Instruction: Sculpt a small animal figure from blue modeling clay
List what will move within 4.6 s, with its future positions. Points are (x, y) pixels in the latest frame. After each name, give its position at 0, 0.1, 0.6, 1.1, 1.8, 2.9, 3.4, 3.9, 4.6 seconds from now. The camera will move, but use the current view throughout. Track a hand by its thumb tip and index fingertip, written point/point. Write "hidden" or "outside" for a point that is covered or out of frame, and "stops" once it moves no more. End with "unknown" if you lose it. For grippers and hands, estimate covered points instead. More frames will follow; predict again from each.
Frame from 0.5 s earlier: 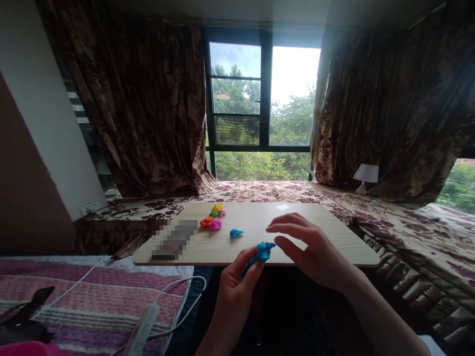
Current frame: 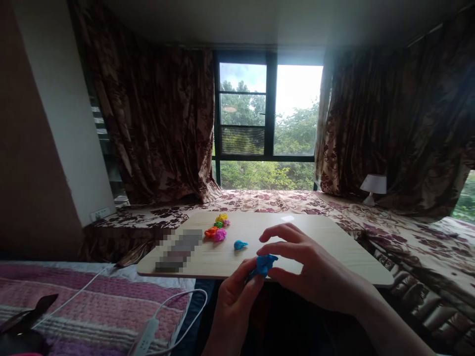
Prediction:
blue clay animal figure: (263, 265) (259, 266) (257, 266) (256, 269) (254, 268) (252, 256) (247, 251) (228, 260) (235, 257)
left hand: (263, 274)/(261, 257) (262, 274)/(260, 258) (260, 276)/(257, 259) (258, 277)/(257, 259) (257, 275)/(255, 257) (246, 269)/(250, 259) (234, 267)/(238, 254) (222, 268)/(230, 257) (226, 274)/(229, 261)
right hand: (273, 272)/(258, 261) (269, 268)/(257, 264) (265, 263)/(250, 262) (260, 257)/(248, 261) (256, 260)/(245, 261) (257, 277)/(253, 261) (250, 268)/(250, 253) (234, 273)/(232, 257) (241, 274)/(238, 257)

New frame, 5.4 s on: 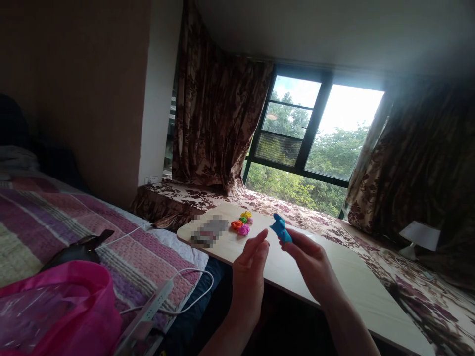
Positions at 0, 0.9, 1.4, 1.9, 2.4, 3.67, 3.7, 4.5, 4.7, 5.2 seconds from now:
blue clay animal figure: (281, 230) (291, 214) (295, 214) (279, 223) (285, 227) (292, 230) (292, 230) (301, 236) (302, 238) (308, 237)
left hand: (269, 245)/(270, 233) (273, 230)/(272, 217) (270, 211)/(272, 202) (283, 230)/(286, 223) (288, 236)/(290, 223) (292, 240)/(291, 229) (293, 240)/(291, 229) (303, 244)/(305, 232) (305, 244)/(308, 233) (310, 248)/(312, 237)
right hand: (286, 244)/(281, 230) (297, 222)/(289, 215) (303, 225)/(295, 214) (301, 224)/(293, 213) (294, 220)/(287, 215) (313, 223)/(306, 221) (313, 224)/(306, 221) (315, 224)/(305, 220) (314, 223)/(308, 228) (322, 222)/(313, 222)

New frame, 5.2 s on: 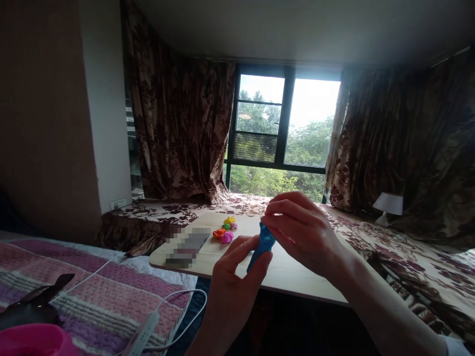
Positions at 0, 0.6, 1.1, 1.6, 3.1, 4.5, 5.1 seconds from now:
blue clay animal figure: (262, 245) (260, 243) (265, 251) (264, 254) (253, 259) (276, 261) (272, 282)
left hand: (268, 255)/(269, 243) (264, 254)/(264, 237) (269, 262)/(271, 245) (269, 262)/(272, 244) (246, 255)/(255, 243) (249, 258)/(255, 243) (254, 266)/(261, 264)
right hand: (270, 228)/(262, 229) (277, 229)/(267, 224) (275, 232)/(269, 238) (272, 242)/(265, 239) (266, 269)/(261, 252) (282, 275)/(279, 259) (284, 297)/(279, 277)

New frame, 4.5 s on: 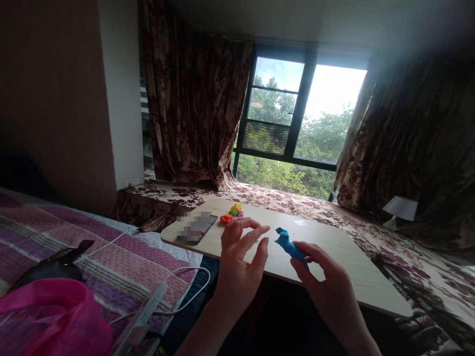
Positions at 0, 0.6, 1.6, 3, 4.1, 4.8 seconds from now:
blue clay animal figure: (291, 248) (289, 267) (293, 273) (296, 269) (294, 269) (297, 262)
left hand: (265, 242)/(272, 228) (272, 249)/(278, 249) (281, 262)/(291, 262) (272, 257)/(279, 250) (274, 246)/(279, 262) (265, 257)/(272, 249)
right hand: (296, 262)/(294, 246) (298, 284)/(295, 263) (304, 291)/(299, 273) (309, 289)/(304, 268) (307, 289)/(302, 268) (307, 281)/(305, 261)

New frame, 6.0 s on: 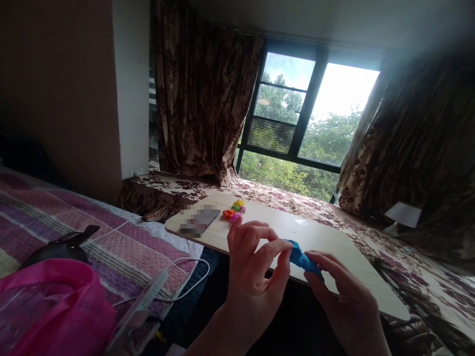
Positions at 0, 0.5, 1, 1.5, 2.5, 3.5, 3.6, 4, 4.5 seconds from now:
left hand: (285, 251)/(298, 246) (280, 252)/(299, 238) (275, 242)/(281, 247) (288, 248)/(289, 250) (285, 248)/(286, 256) (275, 238)/(282, 253) (276, 238)/(282, 254) (276, 241)/(282, 252) (285, 252)/(288, 262)
right hand: (310, 276)/(308, 257) (314, 277)/(309, 257) (318, 268)/(314, 250) (314, 269)/(310, 251) (314, 268)/(309, 250) (314, 276)/(308, 258) stops

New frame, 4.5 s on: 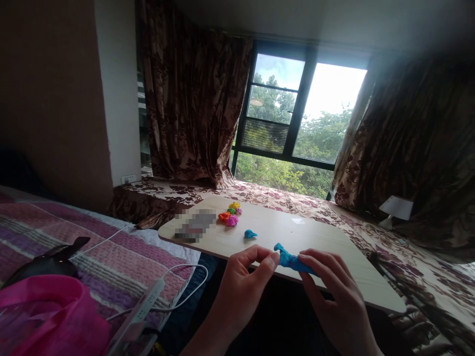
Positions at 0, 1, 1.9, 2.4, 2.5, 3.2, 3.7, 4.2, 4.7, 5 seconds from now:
blue clay animal figure: (293, 262) (299, 261) (300, 262) (300, 263) (299, 263) (301, 255) (295, 255) (298, 262) (300, 267) (301, 269)
left hand: (277, 255)/(281, 264) (271, 252)/(278, 259) (275, 256)/(285, 254) (280, 257)/(290, 254) (281, 257)/(290, 254) (296, 267)/(299, 247) (297, 271)/(301, 253) (302, 275)/(309, 259) (304, 279)/(311, 264) (303, 281)/(313, 265)
right hand: (307, 275)/(301, 257) (311, 275)/(306, 257) (309, 276)/(305, 258) (308, 278)/(305, 260) (307, 278)/(304, 260) (308, 277)/(308, 256) (318, 255)/(311, 246) (317, 255)/(309, 256) (317, 254)/(308, 255) (319, 257)/(311, 249)

